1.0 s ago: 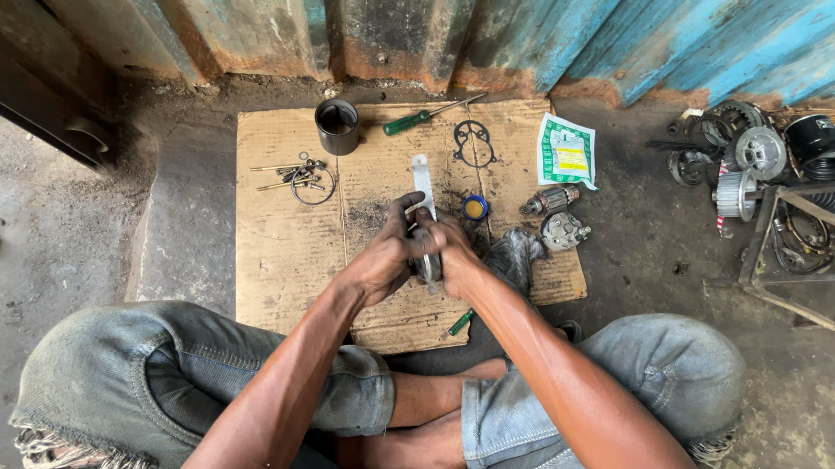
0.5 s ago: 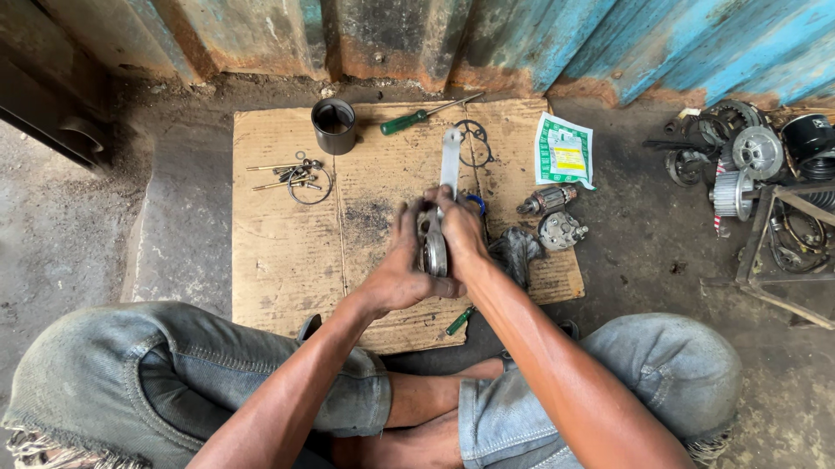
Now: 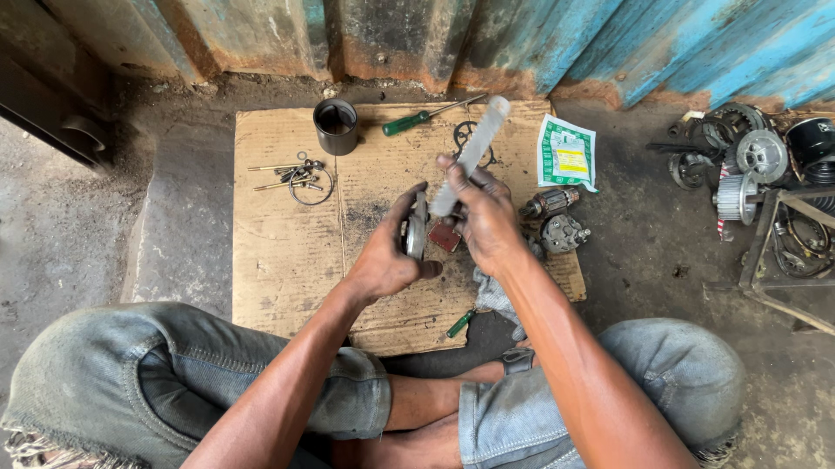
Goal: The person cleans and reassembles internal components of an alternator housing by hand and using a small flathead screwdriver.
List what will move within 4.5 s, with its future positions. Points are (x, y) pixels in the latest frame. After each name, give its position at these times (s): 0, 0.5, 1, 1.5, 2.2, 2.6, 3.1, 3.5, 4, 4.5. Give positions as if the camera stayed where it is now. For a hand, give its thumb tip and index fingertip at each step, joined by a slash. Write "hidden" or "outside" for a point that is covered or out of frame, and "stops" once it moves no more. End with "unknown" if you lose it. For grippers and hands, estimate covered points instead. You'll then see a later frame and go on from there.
flat steel blade: (470, 156) (458, 162) (450, 163) (454, 160) (457, 171) (452, 184) (468, 166) (447, 176) (442, 177) (449, 182)
left hand: (437, 273)/(421, 183) (428, 266)/(425, 187) (426, 268)/(426, 191) (429, 263)/(424, 187) (425, 255)/(421, 184) (429, 256)/(420, 183) (431, 267)/(411, 191) (430, 262)/(410, 196) (430, 259)/(409, 200) (428, 259)/(416, 212)
right hand: (456, 169)/(441, 165) (431, 202)/(428, 195) (426, 209)/(431, 194) (428, 212)/(430, 202) (422, 219)/(425, 210) (423, 219)/(418, 211) (432, 214)/(441, 202) (425, 221)/(427, 211) (426, 224)/(418, 216) (430, 225)/(423, 216)

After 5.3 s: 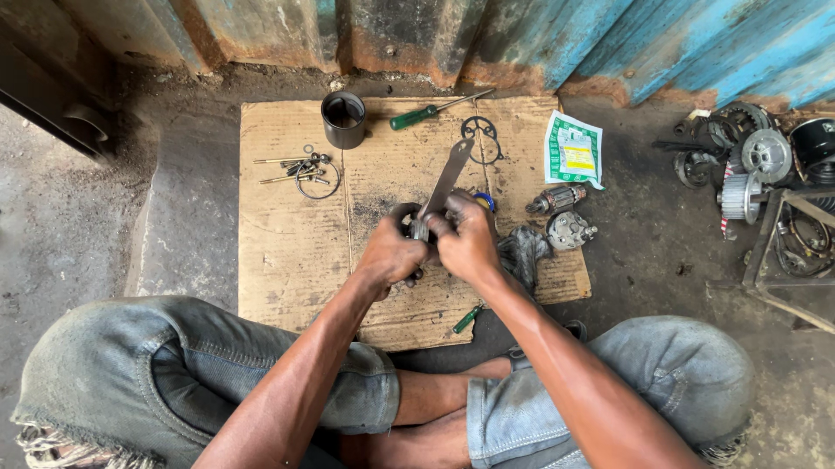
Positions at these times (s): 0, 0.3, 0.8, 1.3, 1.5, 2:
flat steel blade: (446, 181) (430, 193) (446, 187) (446, 193) (460, 188) (465, 191)

